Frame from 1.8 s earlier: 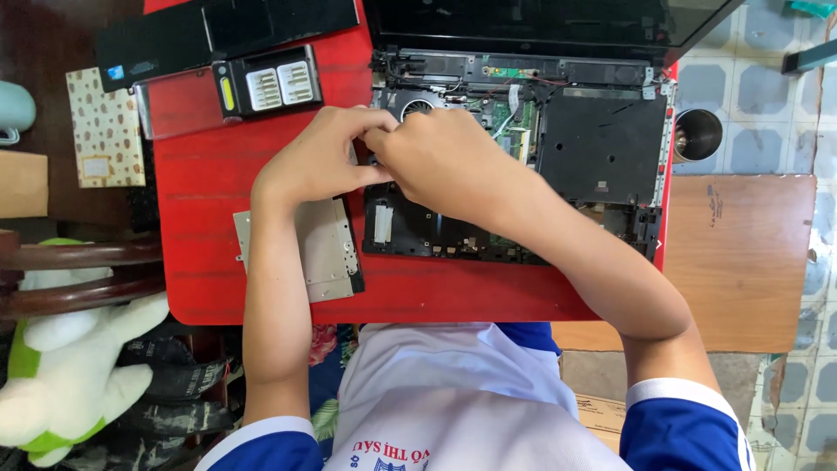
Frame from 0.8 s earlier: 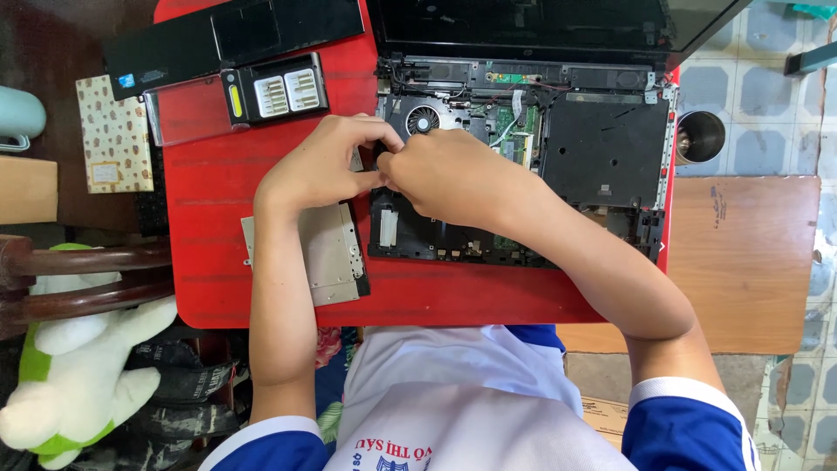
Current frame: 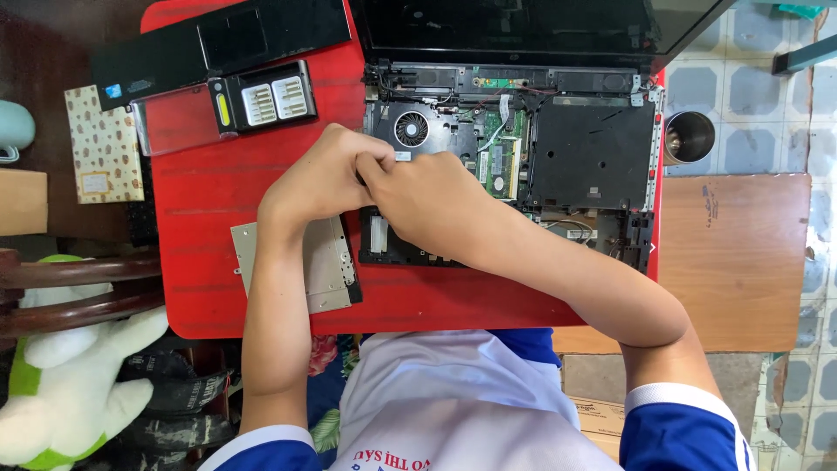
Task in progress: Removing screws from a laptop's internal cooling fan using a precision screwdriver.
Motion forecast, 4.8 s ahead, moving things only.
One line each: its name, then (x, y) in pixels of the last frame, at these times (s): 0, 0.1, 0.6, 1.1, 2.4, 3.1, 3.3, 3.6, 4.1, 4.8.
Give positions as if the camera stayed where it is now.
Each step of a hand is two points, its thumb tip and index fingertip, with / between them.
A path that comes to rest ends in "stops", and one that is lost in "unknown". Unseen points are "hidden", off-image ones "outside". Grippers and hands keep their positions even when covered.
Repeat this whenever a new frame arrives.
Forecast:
left hand: (391, 198)/(372, 187) (390, 199)/(373, 190) (391, 204)/(400, 196) (389, 205)/(389, 200) (363, 196)/(395, 194) (372, 203)/(390, 190) (384, 220)/(398, 174) (388, 225)/(404, 169) (387, 226)/(402, 174) (383, 226)/(387, 185)
right hand: (396, 194)/(389, 178) (400, 204)/(391, 183) (405, 205)/(411, 207) (393, 199)/(403, 202) (383, 193)/(382, 195) (394, 187)/(394, 198) (390, 196)/(374, 175) (388, 200)/(379, 176) (389, 196)/(375, 176) (378, 184)/(378, 176)

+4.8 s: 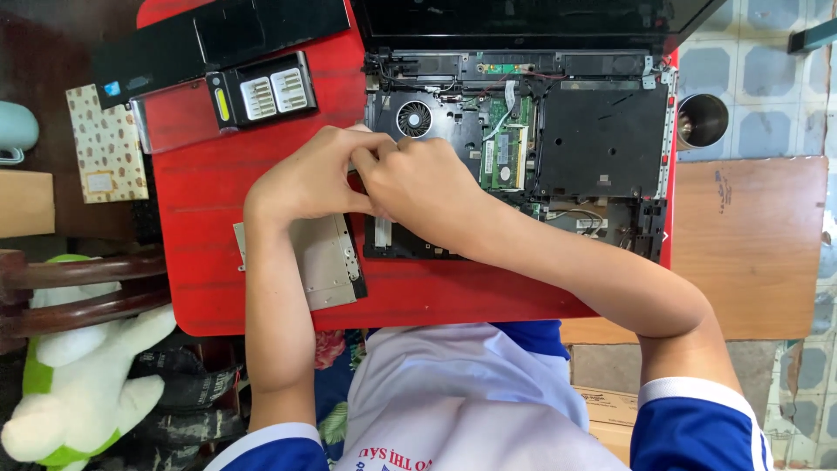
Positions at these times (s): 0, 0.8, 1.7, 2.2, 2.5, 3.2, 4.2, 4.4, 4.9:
left hand: (388, 218)/(391, 176) (388, 228)/(400, 168) (387, 240)/(401, 170) (386, 232)/(400, 161) (391, 234)/(406, 161) (393, 234)/(404, 165) (391, 230)/(408, 146) (391, 234)/(404, 162) (392, 229)/(402, 163)
right hand: (381, 176)/(382, 167) (373, 167)/(373, 158) (403, 183)/(372, 165) (392, 194)/(374, 163) (393, 181)/(386, 168) (397, 182)/(391, 177) (403, 182)/(379, 168) (393, 183)/(394, 171) (382, 180)/(387, 166)

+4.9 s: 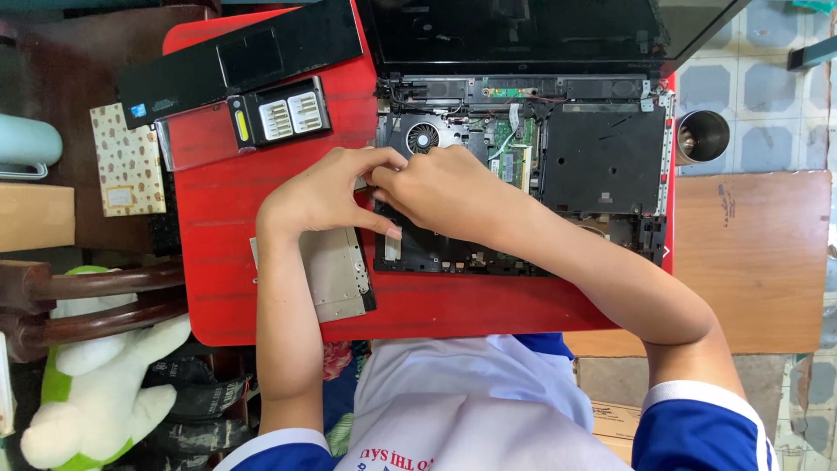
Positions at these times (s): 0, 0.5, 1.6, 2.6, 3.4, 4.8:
left hand: (401, 244)/(411, 181) (403, 248)/(411, 184) (404, 247)/(410, 186) (402, 212)/(414, 196) stops
right hand: (391, 197)/(396, 184) (401, 204)/(406, 196) (434, 190)/(443, 193) (444, 202)/(449, 204) (446, 205)/(442, 207) (447, 196)/(442, 197)

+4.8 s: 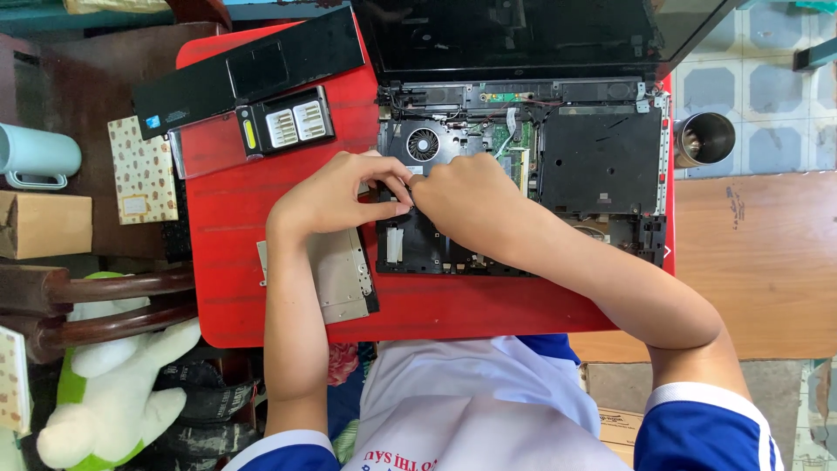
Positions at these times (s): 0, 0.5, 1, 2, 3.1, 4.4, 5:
right hand: (448, 196)/(443, 198) (436, 202)/(432, 207) (438, 204)/(429, 200) (434, 199)/(441, 201) (433, 198)/(427, 203) (441, 200)/(439, 205) (433, 200)/(424, 199)

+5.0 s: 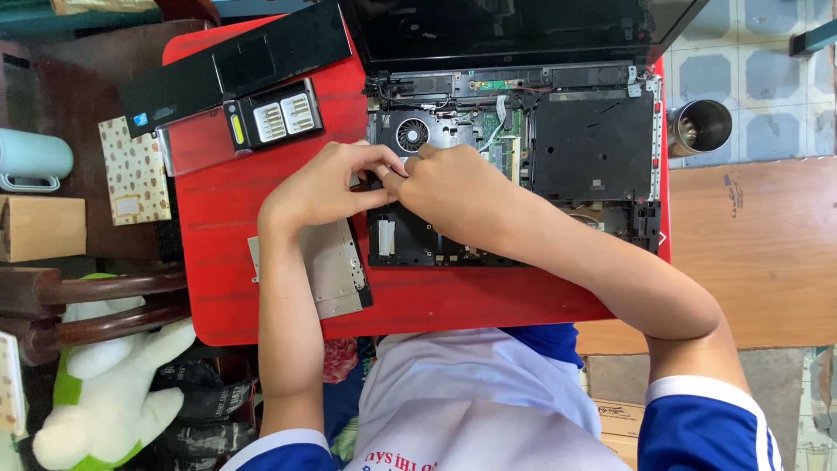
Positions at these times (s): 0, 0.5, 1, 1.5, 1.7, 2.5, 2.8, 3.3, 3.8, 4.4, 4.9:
left hand: (393, 200)/(403, 184) (394, 197)/(403, 185) (391, 195)/(406, 181) (388, 192)/(405, 177) (390, 191)/(406, 178) (440, 203)/(426, 189) (443, 199)/(422, 183) (446, 196)/(434, 189) (453, 200)/(423, 190) (446, 200)/(419, 194) (455, 197)/(437, 182)
right hand: (424, 191)/(415, 190) (442, 190)/(415, 174) (436, 187)/(432, 193) (448, 199)/(445, 194) (431, 178)/(439, 178) (432, 189)/(425, 172) (427, 186)/(421, 170) (444, 174)/(418, 178) (434, 184)/(417, 185) (435, 187)/(428, 184) (456, 168)/(432, 169)

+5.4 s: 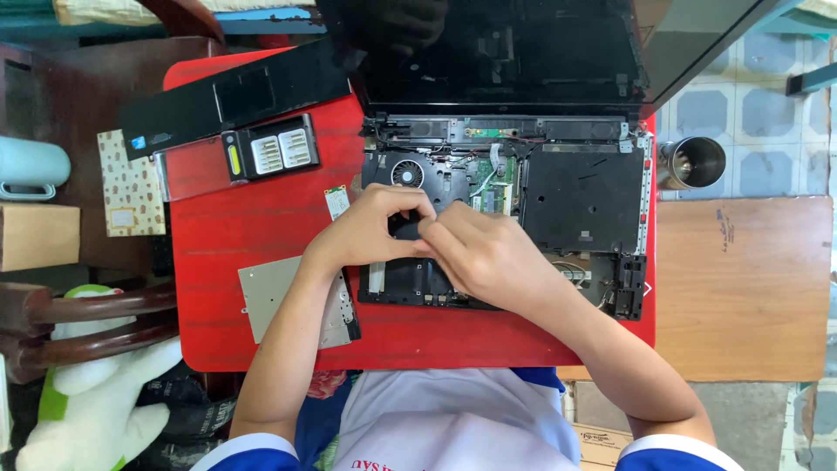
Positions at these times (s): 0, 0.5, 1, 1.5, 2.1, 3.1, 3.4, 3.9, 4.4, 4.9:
silver precision screwdriver: (422, 243) (418, 251) (395, 235) (427, 250) (431, 249) (428, 251) (409, 240) (408, 254) (416, 253) hidden
left hand: (444, 252)/(429, 235) (436, 252)/(415, 244) (430, 250)/(425, 258) (430, 254)/(421, 261) (437, 257)/(418, 254) (436, 255)/(423, 248) (431, 257)/(418, 249) (433, 256)/(437, 246) (430, 257)/(423, 247) (437, 257)/(433, 259)
right hand: (425, 238)/(426, 239) (397, 265)/(434, 258) (420, 245)/(409, 248) (410, 259)/(428, 248) (410, 261)/(422, 245) (412, 260)/(434, 249) (410, 263)/(416, 249) (413, 257)/(414, 252) (406, 265)/(424, 251) (418, 261)/(423, 258)

